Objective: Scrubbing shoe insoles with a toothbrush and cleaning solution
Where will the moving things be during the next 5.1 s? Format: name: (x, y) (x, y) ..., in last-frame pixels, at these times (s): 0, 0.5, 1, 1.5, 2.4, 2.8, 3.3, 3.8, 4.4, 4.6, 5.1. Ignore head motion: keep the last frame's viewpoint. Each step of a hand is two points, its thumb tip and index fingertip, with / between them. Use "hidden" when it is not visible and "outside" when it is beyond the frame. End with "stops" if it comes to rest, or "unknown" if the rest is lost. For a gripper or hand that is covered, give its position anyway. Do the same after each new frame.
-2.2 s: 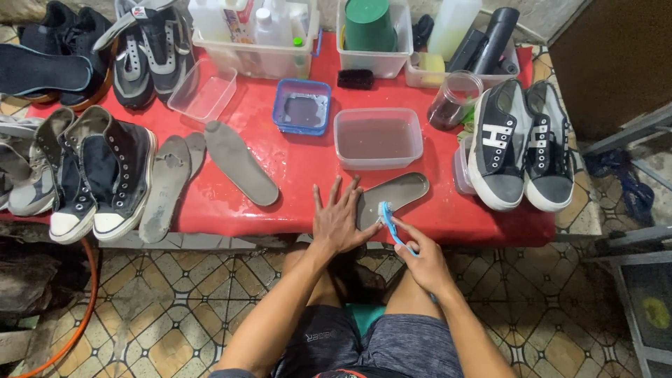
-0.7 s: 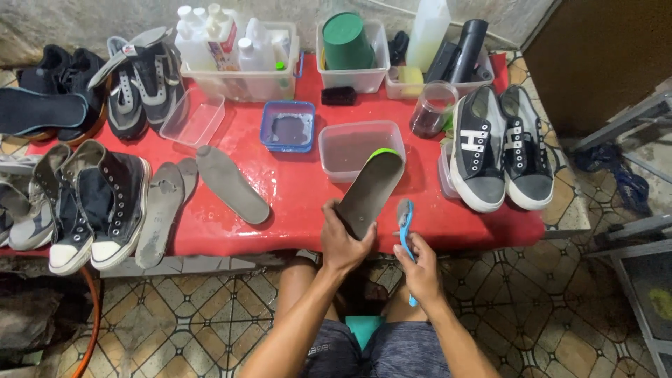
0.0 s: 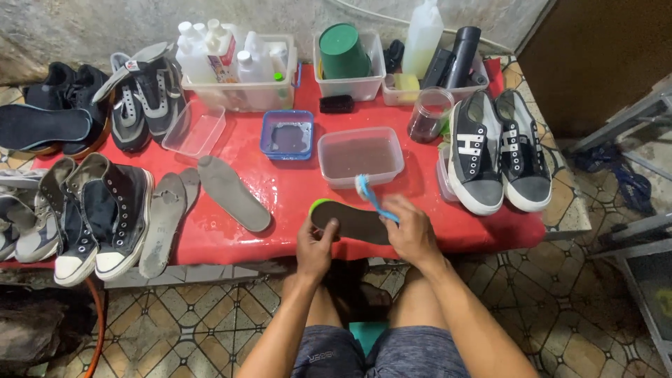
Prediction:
blue toothbrush: (383, 212) (384, 160) (392, 197) (399, 217) (405, 231) (417, 215) (413, 215) (379, 223) (392, 228) (378, 243) (398, 220)
gray insole with green heel: (355, 223) (358, 222) (359, 216) (367, 215) (367, 216) (366, 216) (365, 216) (367, 215) (368, 213) (371, 214) (365, 217)
left hand: (335, 222)/(332, 220) (328, 233)/(319, 222) (346, 235)/(329, 209) (359, 238)/(347, 206) (359, 237)/(346, 209) (357, 238)/(345, 210) (358, 237)/(345, 210) (358, 239)/(346, 207) (359, 236)/(342, 211) stops
right hand: (381, 217)/(378, 201) (386, 176)/(389, 156) (400, 203)/(389, 185) (402, 234)/(403, 223) (402, 247)/(387, 231) (426, 227)/(430, 229) (419, 227)/(424, 232) (384, 236)/(372, 217) (401, 248)/(383, 220) (387, 258)/(370, 234) (406, 237)/(392, 212)

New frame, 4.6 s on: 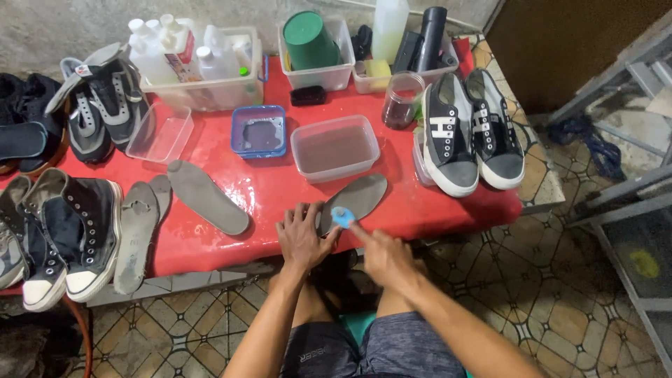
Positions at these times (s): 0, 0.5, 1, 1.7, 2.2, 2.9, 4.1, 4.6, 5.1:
blue toothbrush: (360, 233) (377, 209) (412, 237) (407, 252) (389, 237) (366, 153) (402, 198) (370, 222) (391, 204)
gray insole with green heel: (348, 206) (341, 209) (312, 219) (237, 193) stops
gray insole with green heel: (208, 198) (208, 198) (208, 198) (202, 198) (167, 210) (354, 217) (352, 207) stops
left hand: (339, 228)/(321, 207) (338, 229)/(321, 209) (300, 250)/(284, 223) (241, 225)/(233, 217) (176, 261)/(172, 257) (319, 247)/(316, 246) (350, 232)/(329, 202) (350, 235)/(330, 209) (349, 238)/(330, 212)
right hand: (370, 248)/(352, 225) (386, 225)/(370, 201) (415, 246)/(405, 221) (409, 261)/(400, 236) (392, 247)/(380, 224) (354, 158)/(352, 157) (404, 212)/(392, 190) (369, 237)/(368, 235) (390, 216)/(393, 213)

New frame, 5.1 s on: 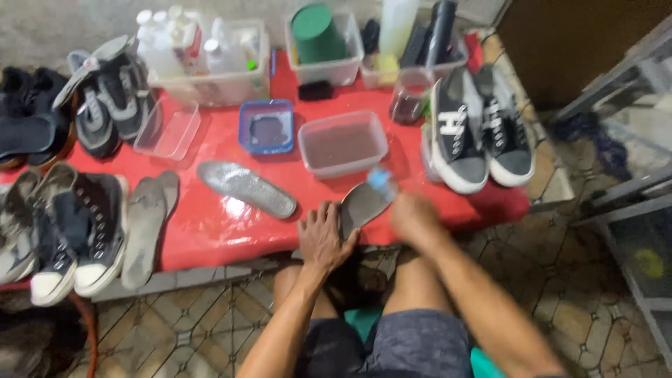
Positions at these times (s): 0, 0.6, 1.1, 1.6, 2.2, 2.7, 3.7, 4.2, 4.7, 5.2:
blue toothbrush: (399, 201) (407, 204) (404, 218) (400, 224) (388, 232) (417, 213) (385, 210) (402, 206) (384, 230) (436, 202)
right hand: (399, 212)/(401, 210) (409, 222)/(405, 214) (407, 231)/(409, 219) (408, 233)/(417, 230) (415, 228)/(421, 223) (423, 224)/(427, 223) (387, 227)/(385, 223) (403, 226)/(402, 209) (380, 243)/(389, 245) (442, 216)/(431, 193)

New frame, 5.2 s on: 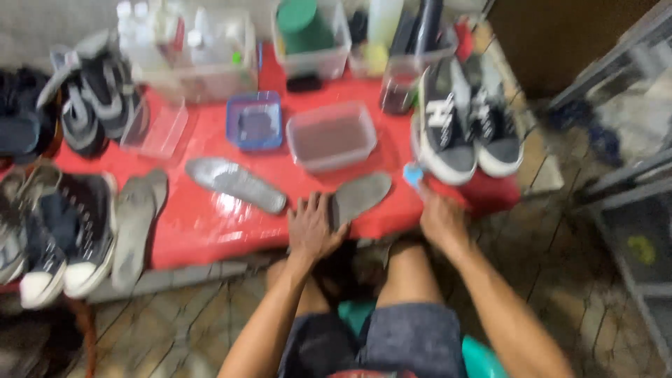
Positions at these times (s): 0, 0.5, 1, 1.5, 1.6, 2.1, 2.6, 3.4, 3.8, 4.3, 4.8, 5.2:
blue toothbrush: (425, 193) (408, 231) (402, 184) (347, 131) (350, 134) (358, 211) (367, 210) (386, 206) (369, 214) (380, 192) (395, 186) (380, 201)
gray insole with green heel: (355, 200) (352, 204) (338, 196) (347, 190) (346, 192) (351, 195) stops
left hand: (346, 227)/(329, 196) (342, 211)/(335, 210) (361, 230)/(352, 225) (340, 213)/(331, 186) (341, 215)/(331, 186) (345, 215)/(323, 182) stops
right hand: (432, 207)/(420, 184) (408, 241)/(405, 213) (401, 195)/(393, 164) (346, 136)/(340, 134) (356, 138)/(343, 131) (367, 218)/(353, 208) (374, 217)/(372, 214) (395, 209)/(379, 197) (377, 218)/(360, 206) (387, 203)/(369, 187) (404, 202)/(389, 182) (391, 207)/(372, 196)

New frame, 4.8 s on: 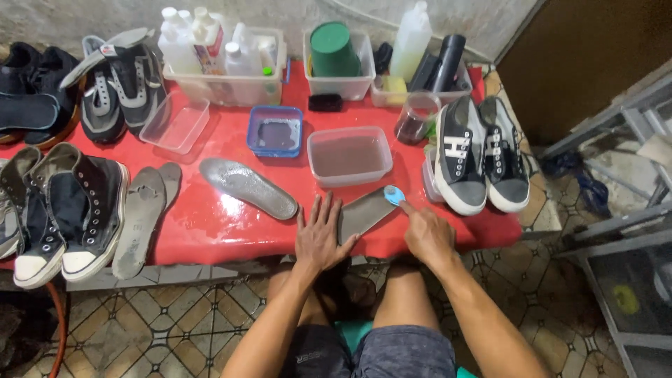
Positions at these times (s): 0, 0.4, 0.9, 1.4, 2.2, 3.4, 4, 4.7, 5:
blue toothbrush: (408, 211) (393, 223) (384, 225) (403, 223) (398, 233) (399, 247) (380, 232) (376, 164) (374, 161)
gray insole with green heel: (362, 215) (362, 215) (362, 214) (363, 217) (364, 216) (366, 217) (352, 234) (330, 222) (331, 218)
left hand: (358, 237)/(340, 200) (359, 237)/(340, 201) (358, 235)/(340, 200) (359, 238)/(340, 201) (359, 239)/(341, 200) (353, 257)/(344, 212) (359, 223)/(337, 199) (296, 187)/(323, 178) (296, 180)/(323, 170)
right hand: (416, 227)/(402, 206) (404, 231)/(385, 218) (394, 233)/(375, 221) (409, 241)/(393, 221) (406, 244)/(389, 227) (391, 253)/(400, 232) (366, 237)/(368, 227) (382, 173)/(375, 160) (384, 172)/(380, 160)

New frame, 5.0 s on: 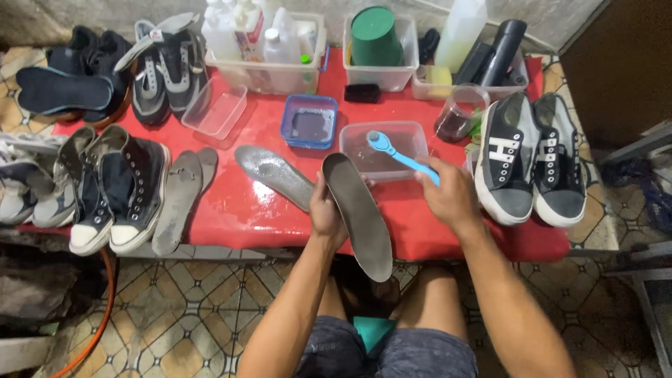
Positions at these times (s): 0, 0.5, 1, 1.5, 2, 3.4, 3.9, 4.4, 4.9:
blue toothbrush: (410, 162) (381, 219) (385, 234) (376, 228) (405, 218) (407, 155) (384, 234) (377, 242) (374, 230)
gray insole with green heel: (359, 216) (365, 224) (365, 234) (368, 229) (345, 182) (347, 248) (345, 238) (346, 243) (345, 227)
left hand: (326, 176)/(354, 167) (329, 175)/(357, 170) (324, 177)/(360, 178) (332, 172)/(365, 167) (298, 153)/(330, 130) (314, 245)/(335, 221) (310, 223)/(334, 210) (316, 230)/(343, 211) (327, 225)/(340, 192)
right hand: (420, 174)/(416, 161) (389, 237)/(385, 221) (400, 250)/(393, 239) (391, 241)/(382, 229) (415, 238)/(408, 228) (434, 164)/(422, 155) (396, 239)/(395, 231) (392, 243)/(393, 237) (388, 232)/(386, 225)

